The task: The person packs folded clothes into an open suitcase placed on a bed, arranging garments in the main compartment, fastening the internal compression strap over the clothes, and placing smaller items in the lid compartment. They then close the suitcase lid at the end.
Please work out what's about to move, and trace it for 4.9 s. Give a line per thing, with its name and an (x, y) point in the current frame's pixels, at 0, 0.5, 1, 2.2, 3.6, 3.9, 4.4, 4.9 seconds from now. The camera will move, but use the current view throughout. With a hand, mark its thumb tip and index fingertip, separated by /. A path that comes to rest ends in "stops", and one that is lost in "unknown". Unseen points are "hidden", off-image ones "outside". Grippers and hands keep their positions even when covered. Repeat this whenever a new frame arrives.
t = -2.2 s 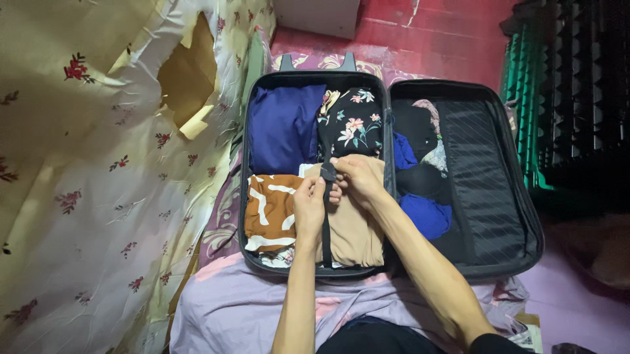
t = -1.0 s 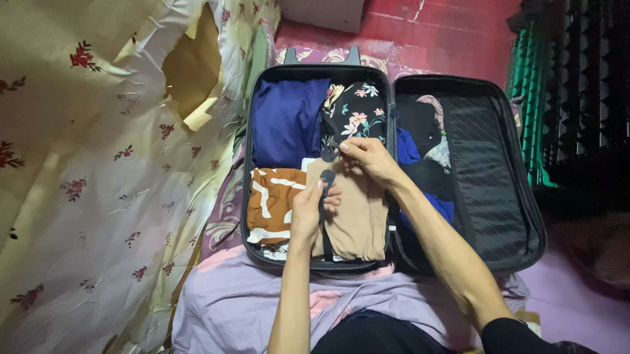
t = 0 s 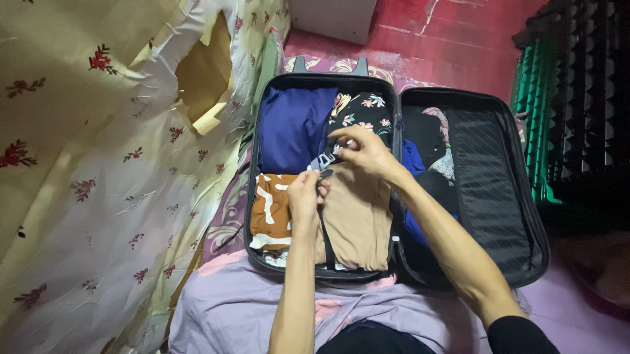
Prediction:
black compression strap with buckle: (324, 165) (327, 170) (328, 169) (325, 167) (325, 171) (325, 171) (324, 162) (340, 175)
left hand: (317, 173)/(322, 175) (316, 171)/(321, 171) (318, 166)/(321, 164) (310, 162)/(309, 155) (337, 231)/(323, 206) (358, 233)/(342, 202) (329, 151)/(318, 149) (364, 128)/(361, 126)
right hand: (341, 150)/(333, 138) (334, 143)/(338, 154) (323, 154)/(331, 164) (331, 157)/(334, 169) (384, 205)/(379, 196) (371, 225)/(376, 195) (353, 212)/(360, 185) (355, 214)/(364, 184)

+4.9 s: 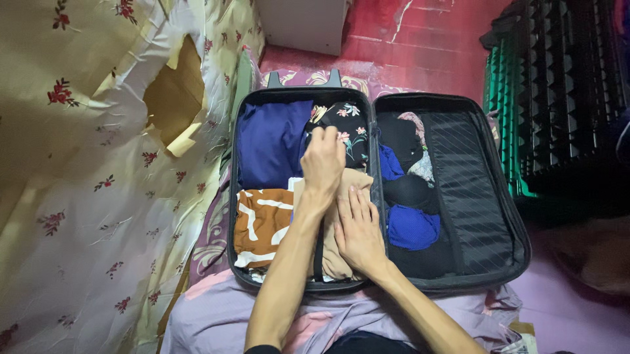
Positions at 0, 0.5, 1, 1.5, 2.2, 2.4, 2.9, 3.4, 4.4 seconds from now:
black compression strap with buckle: (318, 187) (307, 175) (304, 186) (307, 183) (313, 180) stops
left hand: (338, 138)/(335, 137) (306, 172)/(302, 178) (304, 194)/(305, 198) (299, 232)/(304, 235) (308, 249)/(306, 241) (362, 259)/(363, 251) (431, 272)/(420, 249) (429, 281)/(416, 249) (444, 284)/(444, 261)
right hand: (337, 224)/(343, 194) (336, 224)/(342, 196) (337, 222)/(342, 194) (340, 222)/(346, 194) (363, 235)/(365, 213) (406, 246)/(406, 232) (442, 258)/(437, 249) (439, 260)/(438, 250) (470, 269)/(473, 267)

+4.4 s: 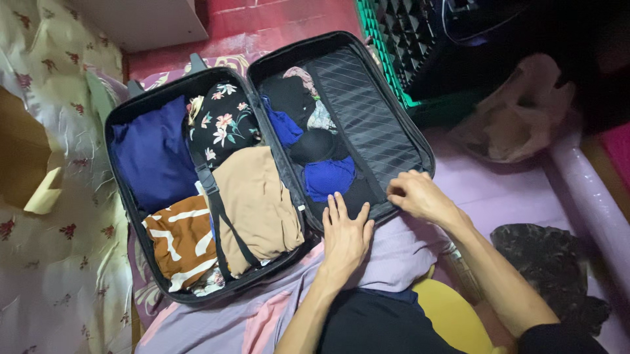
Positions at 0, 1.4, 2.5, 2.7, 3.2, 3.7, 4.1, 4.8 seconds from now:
left hand: (371, 223)/(366, 203) (375, 231)/(378, 214) (375, 232)/(379, 214) (375, 234)/(379, 215) (372, 233)/(378, 217) (374, 241)/(372, 232) (377, 242)/(374, 234) (381, 195)/(363, 203)
right hand: (391, 200)/(394, 197) (391, 201)/(380, 190) (370, 187)/(362, 177) (368, 190)/(354, 172) (363, 202)/(346, 172) (367, 205)/(366, 197) (378, 194)/(377, 183) (363, 160)/(367, 154)

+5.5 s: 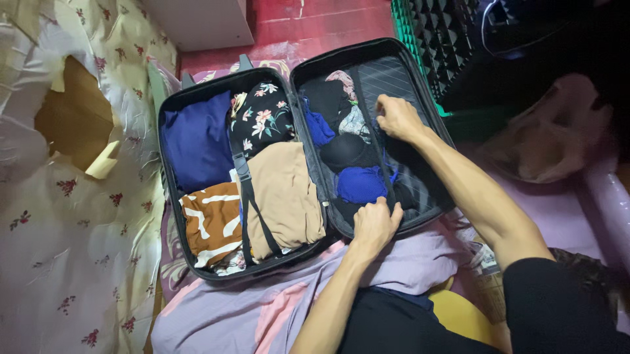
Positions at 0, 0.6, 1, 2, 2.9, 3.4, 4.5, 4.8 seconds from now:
black padded bra: (345, 151) (345, 151) (345, 151) (344, 152) (370, 155) (395, 163) (375, 202) (340, 258)
left hand: (400, 204)/(382, 209) (396, 205)/(386, 211) (396, 206)/(387, 209) (395, 206)/(387, 211) (395, 206)/(388, 212) (394, 205)/(387, 211) (354, 206)/(359, 188) (316, 269)/(324, 239)
right hand: (381, 117)/(382, 112) (385, 159)/(375, 145) (371, 156)/(362, 151) (366, 145)/(363, 158) (386, 162)/(392, 161) (401, 173)/(413, 172) (399, 192)/(386, 186) (416, 165)/(412, 160)

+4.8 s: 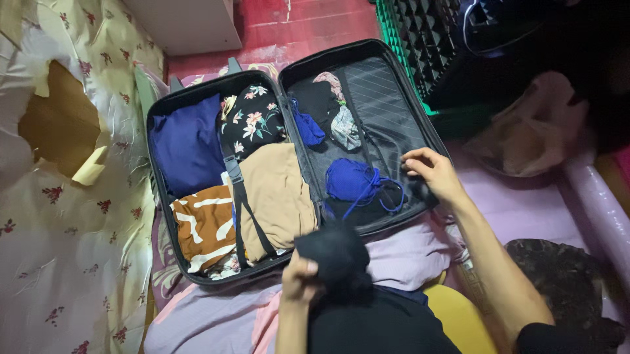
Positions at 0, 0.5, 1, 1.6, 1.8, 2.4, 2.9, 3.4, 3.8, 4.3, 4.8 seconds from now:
black padded bra: (335, 256) (290, 335) (274, 345) (285, 344) (296, 333) (318, 266) (345, 279) (307, 291) (280, 300) hidden hidden
blue bra with strings: (352, 181) (352, 181) (348, 176) (344, 181) (351, 173) (409, 153) (333, 242) (288, 278) (241, 326) (281, 297) (271, 265)
small black garment: (366, 209) (366, 209) (366, 209) (366, 209) (366, 209) (366, 209) (366, 209) (366, 209) (366, 203) (406, 182) (316, 262)
left hand: (311, 268)/(318, 238) (262, 352)/(285, 324) (266, 344)/(274, 321) (274, 327)/(285, 294) (272, 328)/(283, 294) (293, 261)/(302, 245) (283, 247)/(321, 228) (277, 302)/(277, 266) outside/(240, 308) (267, 311)/(269, 278) (295, 256)/(305, 236)
right hand: (406, 162)/(402, 157) (360, 176)/(364, 174) (380, 174)/(363, 169) (364, 176)/(360, 179) (375, 172)/(372, 169) (438, 161)/(420, 137) (358, 242)/(351, 238) (401, 184)/(396, 173) (391, 199)/(391, 185) (431, 157)/(427, 154) (386, 208)/(370, 196)

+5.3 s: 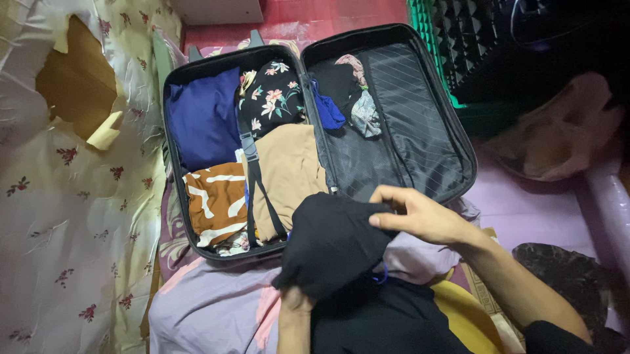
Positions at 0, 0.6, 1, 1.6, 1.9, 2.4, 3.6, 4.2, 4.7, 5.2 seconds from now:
black padded bra: hidden hidden hidden (346, 242) (345, 244) (346, 254) hidden hidden (393, 203) (385, 196)
blue bra with strings: (290, 238) (304, 229) (308, 217) (318, 257) (314, 260) (315, 265) (293, 204) (402, 184) (445, 156) (559, 103)
small black garment: (333, 244) (334, 251) (336, 242) (432, 164) (416, 158) (354, 157) (363, 149) stops
left hand: (288, 260)/(306, 245) (313, 251)/(309, 226) (309, 243)/(309, 229) (288, 250)/(299, 235) (283, 254)/(304, 235) (284, 260)/(295, 247) (263, 217)/(262, 191) (381, 190)/(379, 175) (411, 166)/(407, 156) (388, 195)/(405, 171)
right hand: (371, 221)/(369, 221) (345, 260)/(338, 214) (358, 241)/(362, 227) (455, 163)/(461, 162) (424, 156)/(426, 140) (379, 128)/(373, 141) (383, 233)/(350, 202) (433, 190)/(418, 172) (483, 164)/(472, 149) (607, 128)/(587, 96)

